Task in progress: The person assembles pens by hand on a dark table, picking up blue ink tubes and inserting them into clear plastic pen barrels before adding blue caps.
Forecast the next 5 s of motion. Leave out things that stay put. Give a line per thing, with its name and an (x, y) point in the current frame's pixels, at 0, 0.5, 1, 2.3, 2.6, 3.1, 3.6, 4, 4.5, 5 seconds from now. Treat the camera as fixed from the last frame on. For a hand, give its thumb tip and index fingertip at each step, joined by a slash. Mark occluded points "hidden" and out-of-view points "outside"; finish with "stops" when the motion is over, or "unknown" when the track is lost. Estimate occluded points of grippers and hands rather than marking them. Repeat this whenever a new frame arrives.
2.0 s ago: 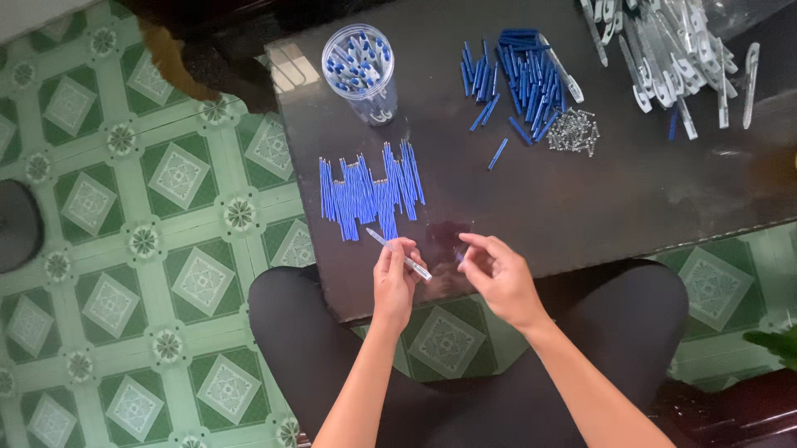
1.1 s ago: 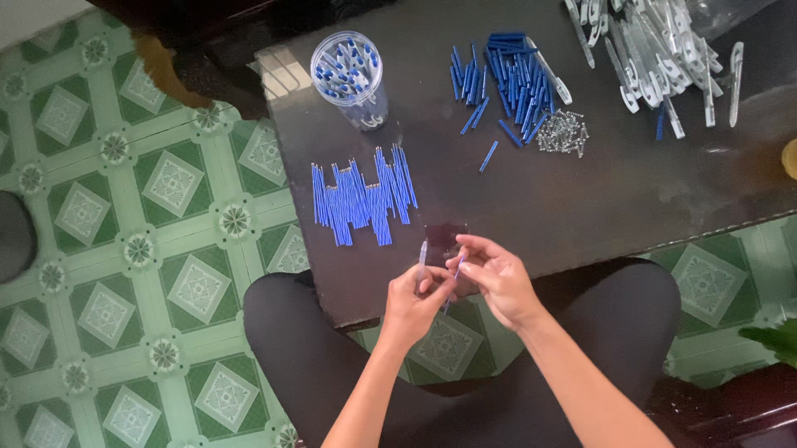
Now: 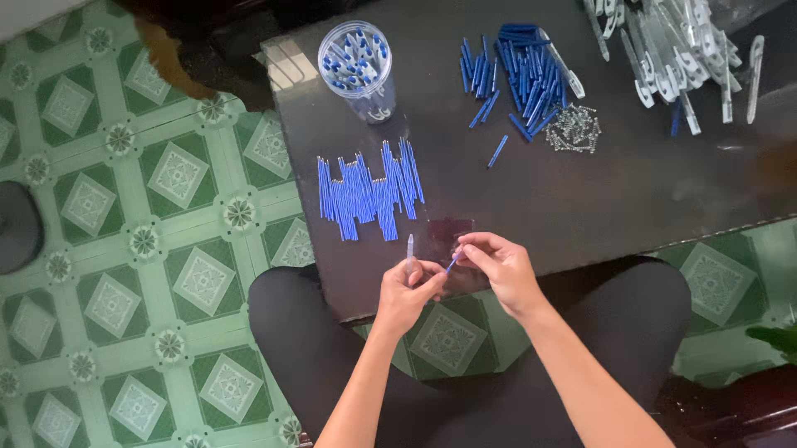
clear plastic pen barrel: (410, 261) (409, 262) (406, 262) (397, 242) (401, 245) (408, 250) (416, 259) (380, 246) stops
blue ink tube: (445, 274) (446, 274) (445, 269) (449, 301) (451, 301) (424, 262) (441, 267) (405, 252) stops
blue pen cap: (498, 151) (498, 151) (498, 151) (498, 151) (498, 151) (498, 151) (499, 152) (460, 241) (442, 251) (439, 252)
left hand: (444, 274)/(412, 289) (445, 276)/(415, 289) (447, 272)/(416, 287) (395, 237)/(411, 226) (399, 242)/(414, 230) (410, 245)/(423, 236) (411, 257)/(423, 251) (374, 244)/(385, 242) (371, 242)/(383, 243) (368, 241)/(379, 242)
right hand: (465, 249)/(458, 238) (472, 241)/(468, 233) (444, 266)/(439, 268) (437, 290)/(439, 305) (437, 291)/(436, 302) (445, 276)/(444, 260) (498, 170)/(493, 151) (464, 243)/(461, 230) (452, 253)/(454, 244) (453, 254)/(454, 245)

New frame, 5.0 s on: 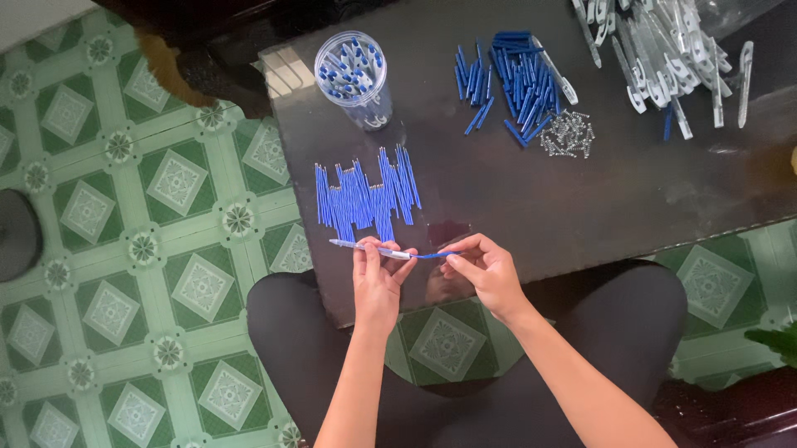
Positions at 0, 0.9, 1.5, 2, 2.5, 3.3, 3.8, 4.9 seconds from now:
clear plastic pen barrel: (371, 249) (396, 251) (395, 251) (405, 253) (371, 63) hidden hidden hidden
blue pen cap: (436, 255) (430, 267) (437, 270) (443, 273) (377, 56) hidden hidden hidden
clear plastic pen barrel: (555, 71) (555, 71) (555, 71) (555, 71) (555, 71) (587, 61) (388, 261) (422, 266)
left hand: (365, 246)/(376, 246) (400, 244)/(407, 251) (394, 243)/(403, 252) (407, 245)/(416, 254) (422, 256)/(440, 261) (429, 258)/(439, 259) (392, 255)/(407, 253) (429, 273)/(442, 278)
right hand: (450, 257)/(450, 249) (433, 274)/(435, 271) (431, 273)/(434, 275) (421, 278)/(427, 266) (376, 58)/(371, 62) (594, 91)/(598, 93) (423, 211)/(420, 196) (462, 267)/(462, 266)

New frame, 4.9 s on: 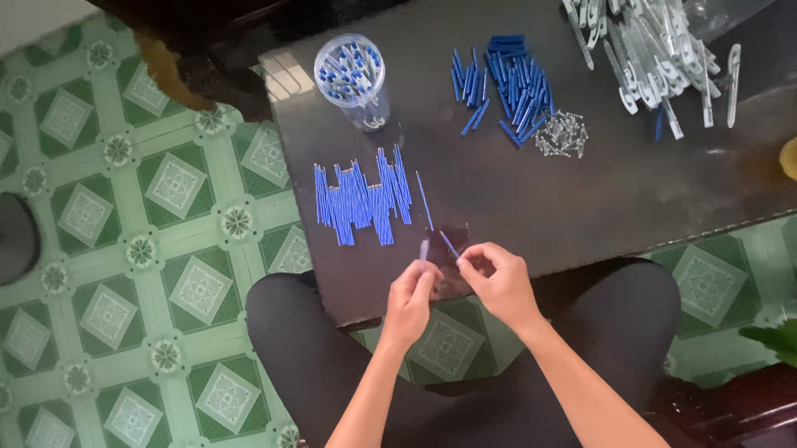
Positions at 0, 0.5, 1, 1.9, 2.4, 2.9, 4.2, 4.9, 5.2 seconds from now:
clear plastic pen barrel: (422, 264) (400, 268) (402, 262) (415, 271) (392, 255) (395, 260) (402, 267) (373, 264) (376, 265)
blue ink tube: (456, 254) (418, 271) (416, 266) (433, 278) (438, 301) (444, 306) (443, 276) (409, 271) (411, 272)
blue pen cap: (511, 133) (511, 133) (511, 133) (511, 133) (511, 133) (511, 133) (511, 133) (442, 281) (446, 281)
small metal spring: hidden hidden (502, 210) (444, 269) hidden hidden hidden hidden hidden
left hand: (429, 271)/(442, 276) (426, 266)/(427, 262) (420, 266)/(425, 262) (441, 281)/(438, 273) (395, 259)/(405, 240) (396, 263)/(401, 241) (403, 267)/(406, 262) (376, 263)/(378, 257) (378, 265)/(380, 259)
right hand: (461, 265)/(461, 264) (541, 171)/(542, 165) (508, 201)/(506, 205) (448, 268)/(442, 261) (433, 287)/(427, 288) (436, 297)/(427, 297) (495, 200)/(490, 202) (461, 291)/(458, 291) (467, 288)/(464, 288)

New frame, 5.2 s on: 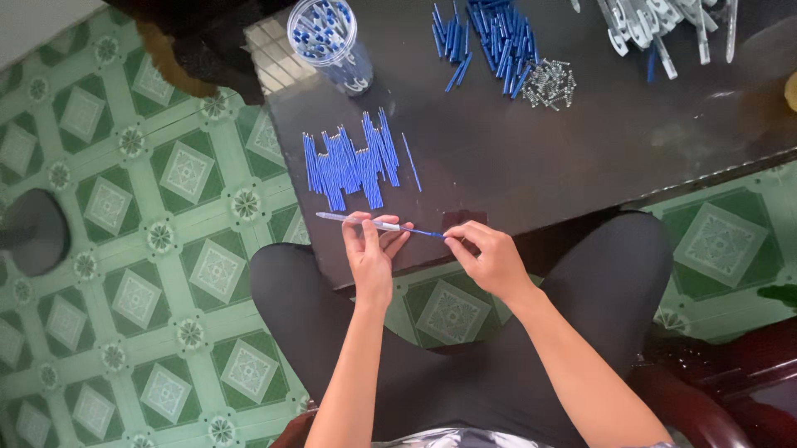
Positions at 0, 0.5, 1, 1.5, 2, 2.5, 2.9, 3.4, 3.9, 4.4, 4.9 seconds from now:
clear plastic pen barrel: (359, 220) (384, 223) (406, 223) (403, 222) (404, 208) (293, 41) hidden hidden hidden hidden hidden
clear plastic pen barrel: hidden hidden hidden hidden hidden hidden hidden (574, 59) (382, 228) (403, 221) (414, 235)
blue ink tube: (411, 162) (411, 162) (411, 162) (411, 162) (411, 162) (411, 162) (411, 162) (411, 162) (410, 158) (446, 233) (436, 232)
left hand: (363, 222)/(365, 216) (390, 223)/(393, 218) (415, 224)/(419, 221) (410, 219)/(417, 221) (415, 219)/(416, 200) (282, 45)/(284, 47) (325, 59)/(279, 21) (414, 241)/(419, 235) (384, 220)/(391, 220) (406, 229)/(413, 230) (428, 244)/(425, 238)
right hand: (449, 239)/(446, 239) (444, 240)/(441, 239) (445, 243)/(444, 232) (443, 240)/(443, 233) (438, 238)/(438, 231) (497, 184)/(490, 190) (637, 44)/(644, 29) (591, 96)/(586, 106) (410, 169)/(418, 164) (448, 239)/(444, 219) (430, 236)/(433, 232)

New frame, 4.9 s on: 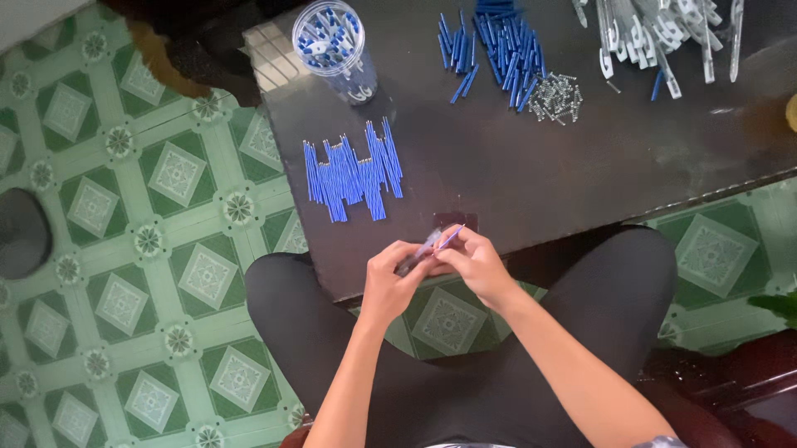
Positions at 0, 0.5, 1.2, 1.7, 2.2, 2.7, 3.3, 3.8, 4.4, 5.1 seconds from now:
clear plastic pen barrel: (420, 251) (389, 239) (401, 247) (404, 248) (404, 248) (399, 231) (383, 207) (393, 232) (365, 243) (346, 230)
blue ink tube: (441, 246) (409, 232) (424, 245) (426, 248) (427, 247) (438, 249) (430, 261) (415, 242) (409, 250) (386, 234)
blue pen cap: (460, 88) (460, 88) (460, 88) (460, 88) (460, 88) (460, 88) (460, 88) (460, 88) (447, 157) (432, 237)
small metal spring: hidden (559, 124) (444, 224) (448, 228) (449, 229) (448, 225) hidden hidden hidden hidden
left hand: (434, 261)/(431, 254) (406, 250)/(407, 250) (419, 258)/(418, 253) (420, 259)/(420, 254) (420, 259)/(420, 253) (398, 236)/(414, 225) (382, 214)/(386, 198) (404, 237)/(396, 226) (380, 246)/(366, 239) (360, 232)/(346, 224)
right hand: (436, 251)/(439, 247) (562, 130)/(569, 125) (454, 223)/(452, 216) (456, 226)/(452, 221) (456, 225)/(451, 221) (435, 246)/(430, 243) (432, 263)/(425, 258) (436, 247)/(439, 239) (454, 102)/(449, 104) (449, 241)/(449, 235)

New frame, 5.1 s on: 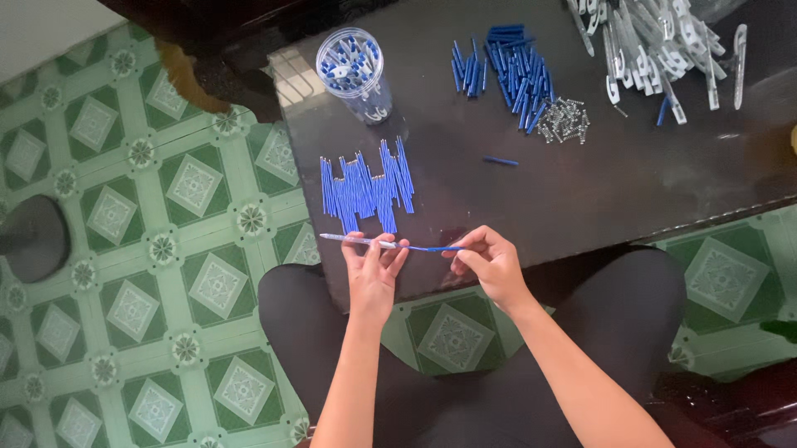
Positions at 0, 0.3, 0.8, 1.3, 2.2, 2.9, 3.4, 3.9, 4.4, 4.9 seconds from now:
clear plastic pen barrel: (360, 240) (359, 240) (365, 237) (398, 235) (342, 57) hidden hidden hidden hidden hidden
blue pen cap: (443, 249) (443, 249) (427, 250) (432, 256) hidden hidden hidden hidden hidden hidden
clear plastic pen barrel: (610, 66) (610, 66) (610, 66) (610, 66) (610, 66) (425, 234) (379, 248) (375, 245) (433, 257) (390, 255)
blue ink tube: hidden hidden hidden hidden hidden hidden (402, 161) (422, 187) (453, 248) (413, 248)
left hand: (373, 242)/(360, 235) (373, 241)/(359, 234) (381, 237)/(367, 233) (421, 243)/(406, 232) (355, 54)/(342, 47) (432, 238)/(435, 220) (383, 244)/(392, 238) (378, 243)/(388, 231) (451, 266)/(452, 257) (412, 263)/(412, 261)
right hand: (459, 253)/(459, 248) (457, 254)/(457, 248) (446, 262)/(444, 253) (437, 262)/(434, 261) (615, 108)/(607, 115) (450, 250)/(453, 251) (401, 170)/(410, 167) (419, 194)/(423, 192) (453, 256)/(453, 252) (555, 146)/(561, 142)

